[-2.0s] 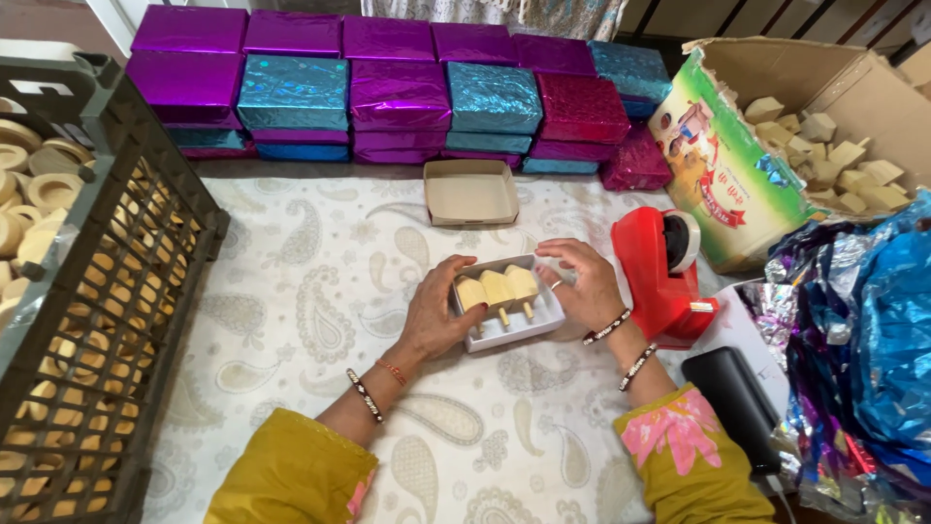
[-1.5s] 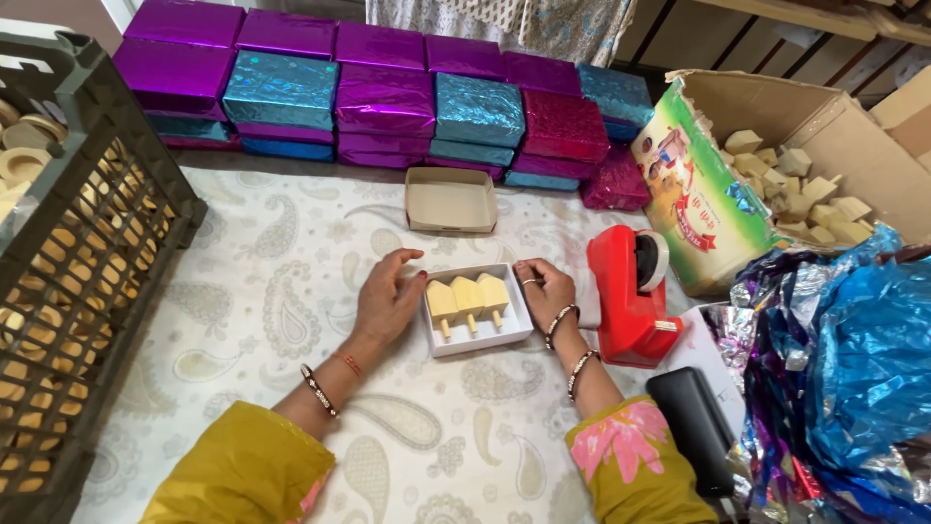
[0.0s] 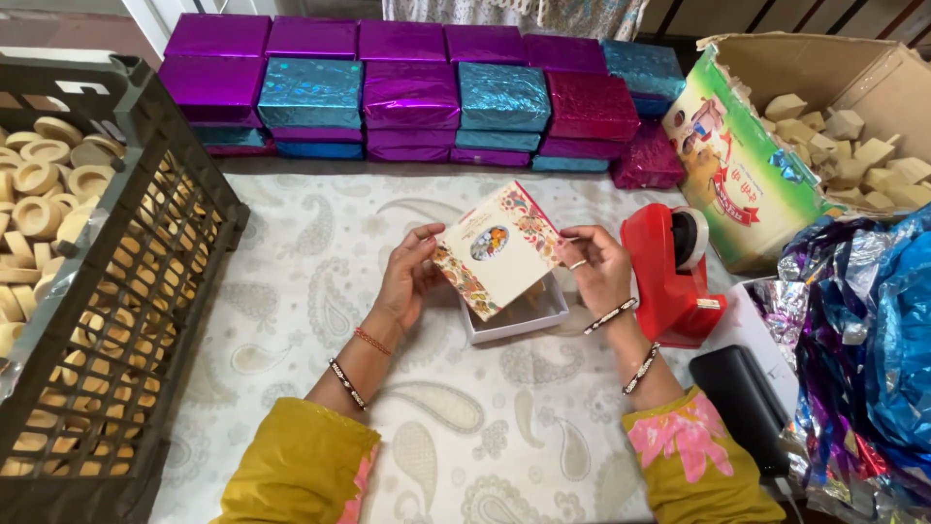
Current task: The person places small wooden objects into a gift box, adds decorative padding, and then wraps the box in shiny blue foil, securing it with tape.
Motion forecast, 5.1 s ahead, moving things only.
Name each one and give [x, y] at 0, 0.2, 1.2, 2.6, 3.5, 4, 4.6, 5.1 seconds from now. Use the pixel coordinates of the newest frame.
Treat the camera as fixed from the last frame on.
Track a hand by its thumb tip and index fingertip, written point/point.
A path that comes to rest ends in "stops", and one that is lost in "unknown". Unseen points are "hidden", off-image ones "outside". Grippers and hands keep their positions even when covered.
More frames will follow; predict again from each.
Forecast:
white cardboard box tray: [515, 309] [515, 309] [514, 315] [493, 298] [482, 286] [480, 285] [477, 276] [475, 275]
cream floral box lid: [499, 250] [499, 265] [506, 289] [486, 273] [475, 260] stops
left hand: [432, 240]/[442, 228] [433, 247]/[439, 236] [476, 286]/[468, 252] [483, 321]/[500, 284] [450, 273]/[428, 232] [441, 271]/[429, 241] stops
right hand: [562, 244]/[563, 229] [560, 248]/[558, 246] [555, 280]/[554, 283] [530, 272]/[533, 252] [527, 264]/[533, 245] [530, 268]/[536, 251] [544, 273]/[557, 252] outside

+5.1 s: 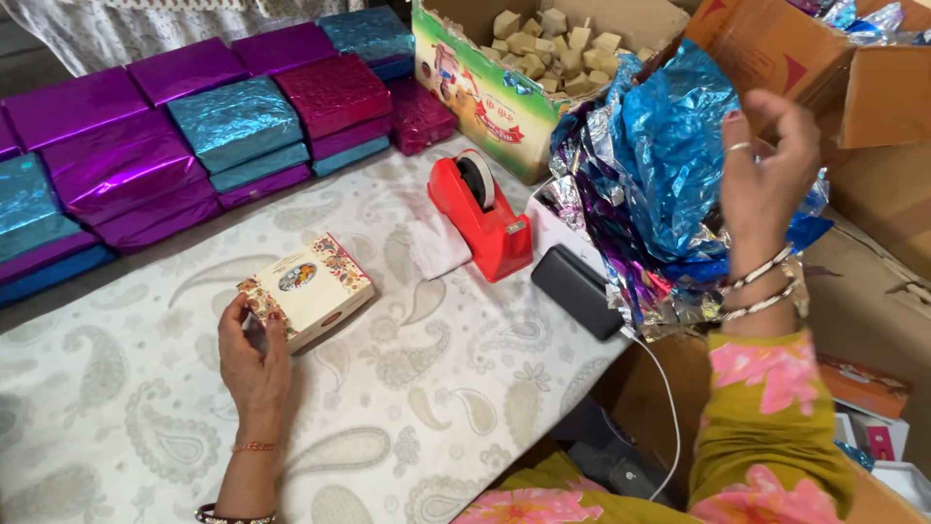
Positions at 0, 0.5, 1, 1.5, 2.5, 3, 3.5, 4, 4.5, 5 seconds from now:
white cardboard box tray: [314, 306] [315, 307] [317, 304] [325, 326] hidden hidden hidden [361, 234] [373, 244] [373, 244]
cream floral box lid: [307, 290] [307, 291] [308, 288] [305, 306] hidden hidden hidden [356, 217] [368, 224] [368, 224]
blue and silver foil sheet: [676, 146] [670, 147] [691, 70] [360, 238] [284, 286] [233, 309] [311, 317] [308, 323] [302, 344] [300, 349]
left hand: [274, 316]/[243, 296] [278, 318]/[246, 298] [281, 317]/[249, 298] [279, 323]/[255, 292] [199, 337]/[215, 327] [137, 363]/[146, 336] [202, 325]/[199, 319] [194, 332]/[150, 318] [207, 327]/[132, 314] [344, 347]/[292, 307]
right hand: [734, 118]/[744, 108] [691, 131]/[706, 159] [648, 106]/[641, 126] [351, 310]/[325, 293] [337, 283]/[336, 264] [359, 277]/[344, 248] [349, 280]/[334, 236] [366, 239]/[368, 216] [345, 322]/[328, 298] [348, 333]/[328, 308]

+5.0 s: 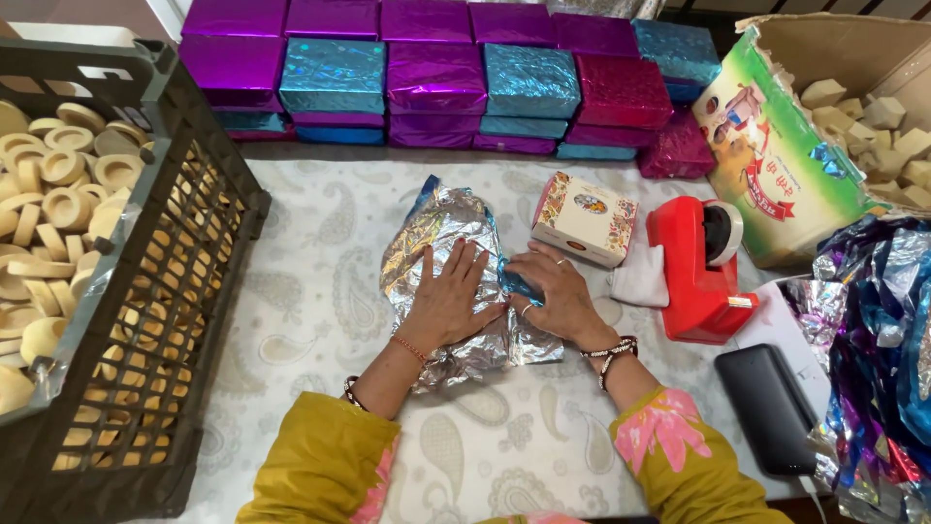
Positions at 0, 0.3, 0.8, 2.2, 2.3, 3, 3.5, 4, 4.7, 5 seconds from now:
blue and silver foil sheet: [465, 288] [467, 285] [461, 283] [477, 295] [477, 296] [474, 295] [480, 299] [468, 293] [472, 284] [486, 295]
left hand: [504, 308]/[482, 252] [508, 316]/[484, 253] [508, 321]/[493, 257] [496, 311]/[504, 278] [498, 312]/[503, 280] [501, 312]/[502, 273] [500, 314]/[501, 273] [467, 279]/[475, 247] [440, 257]/[416, 236] [449, 260]/[428, 239]
right hand: [515, 300]/[511, 269] [511, 298]/[506, 275] [514, 294]/[514, 285] [523, 292]/[513, 266] [518, 297]/[504, 264] [523, 294]/[518, 284] [549, 266]/[541, 263] [493, 322]/[487, 290] [515, 294]/[512, 280] [544, 270]/[543, 261]

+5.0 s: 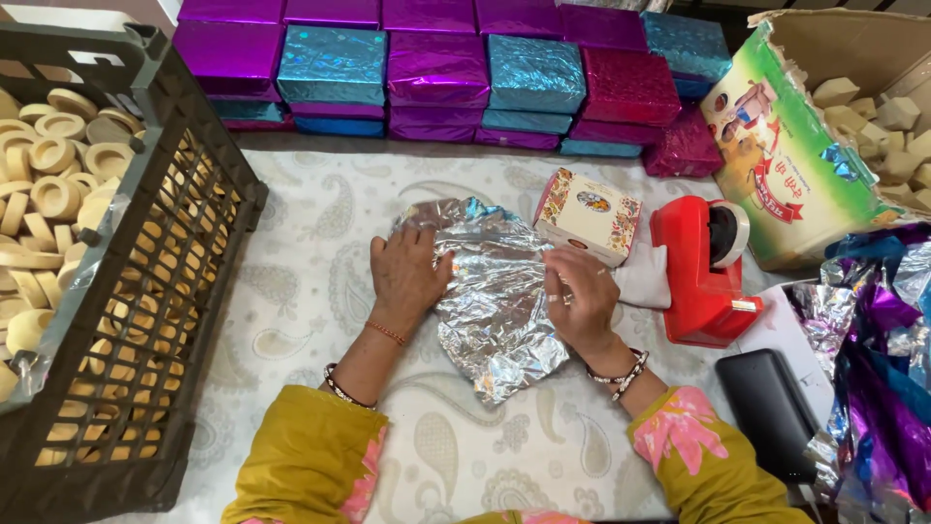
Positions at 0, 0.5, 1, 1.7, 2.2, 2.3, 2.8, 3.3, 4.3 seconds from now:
blue and silver foil sheet: [487, 291] [493, 291] [487, 300] [528, 309] [516, 304] [513, 307] [513, 310] [515, 302] [507, 296]
left hand: [450, 254]/[430, 232] [428, 236]/[400, 252] [399, 230]/[399, 225] [446, 266]/[452, 219] [417, 228]/[416, 237] [416, 227]/[412, 236] [530, 341]/[535, 330] [469, 281]/[463, 237] [511, 310]/[503, 258]
right hand: [547, 268]/[546, 258] [507, 295]/[510, 287] [503, 321]/[492, 297] [500, 321]/[498, 278] [495, 344]/[477, 311] [496, 344]/[476, 309] [503, 343]/[487, 305] [496, 343]/[477, 308] [514, 297]/[516, 272]

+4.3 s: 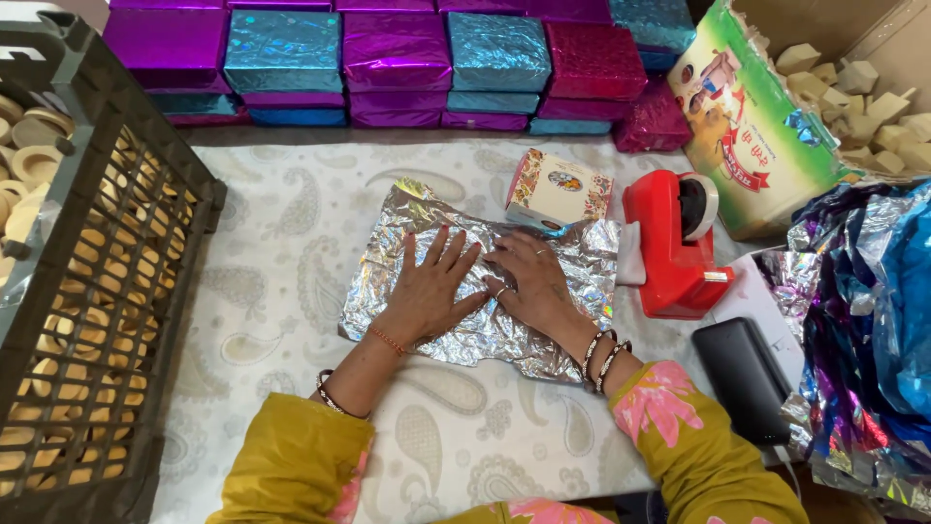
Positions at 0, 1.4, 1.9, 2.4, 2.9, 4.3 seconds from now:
white cardboard box tray: [556, 208] [572, 201] [505, 276] [546, 218] [465, 266] [485, 270]
cream floral box lid: [560, 191] [566, 194] [506, 270] [545, 214] [457, 302] [479, 311]
blue and silver foil sheet: [480, 284] [473, 299] [470, 303] [467, 300] [470, 310] [489, 306]
left hand: [487, 297]/[475, 244] [486, 297]/[474, 244] [480, 304]/[477, 247] [461, 269]/[465, 244] [426, 235]/[430, 211] [393, 230]/[381, 232]
right hand: [490, 283]/[490, 257] [566, 176]/[578, 180] [519, 234]/[507, 233] [568, 213]/[577, 192] [489, 299]/[495, 279] [508, 266]/[514, 233]

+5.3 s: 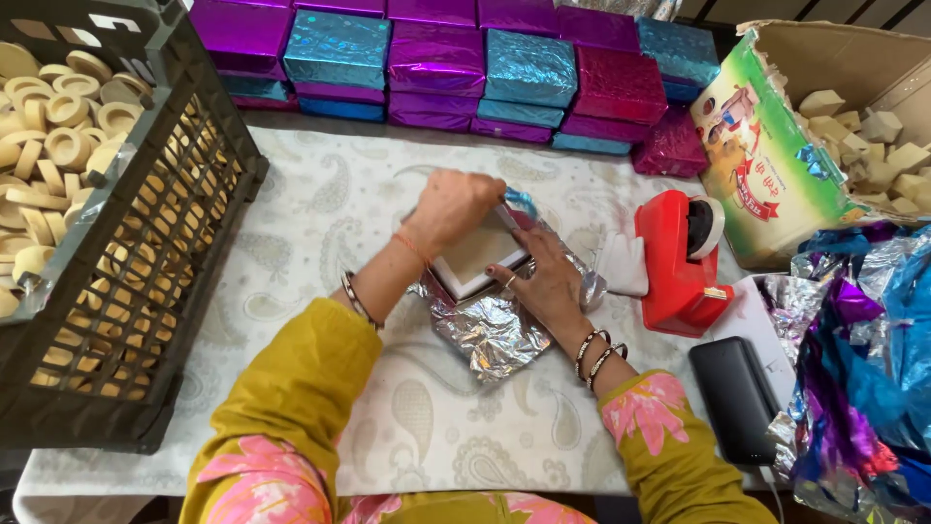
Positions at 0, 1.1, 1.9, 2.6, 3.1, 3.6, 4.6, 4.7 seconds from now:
blue and silver foil sheet: [498, 298] [482, 275] [469, 274] [463, 263] [462, 266] stops
left hand: [491, 197]/[492, 198] [456, 279]/[476, 251] [452, 278]/[458, 235] [455, 279]/[459, 237] [454, 283]/[460, 240] [454, 281]/[461, 241] [443, 280]/[456, 243] [445, 279]/[456, 242]
right hand: [490, 272]/[516, 232] [515, 247]/[533, 210] [483, 270]/[492, 235] [491, 268]/[494, 235] [492, 270]/[495, 238] [492, 267]/[495, 238] [469, 329]/[473, 291] [460, 376]/[454, 315]

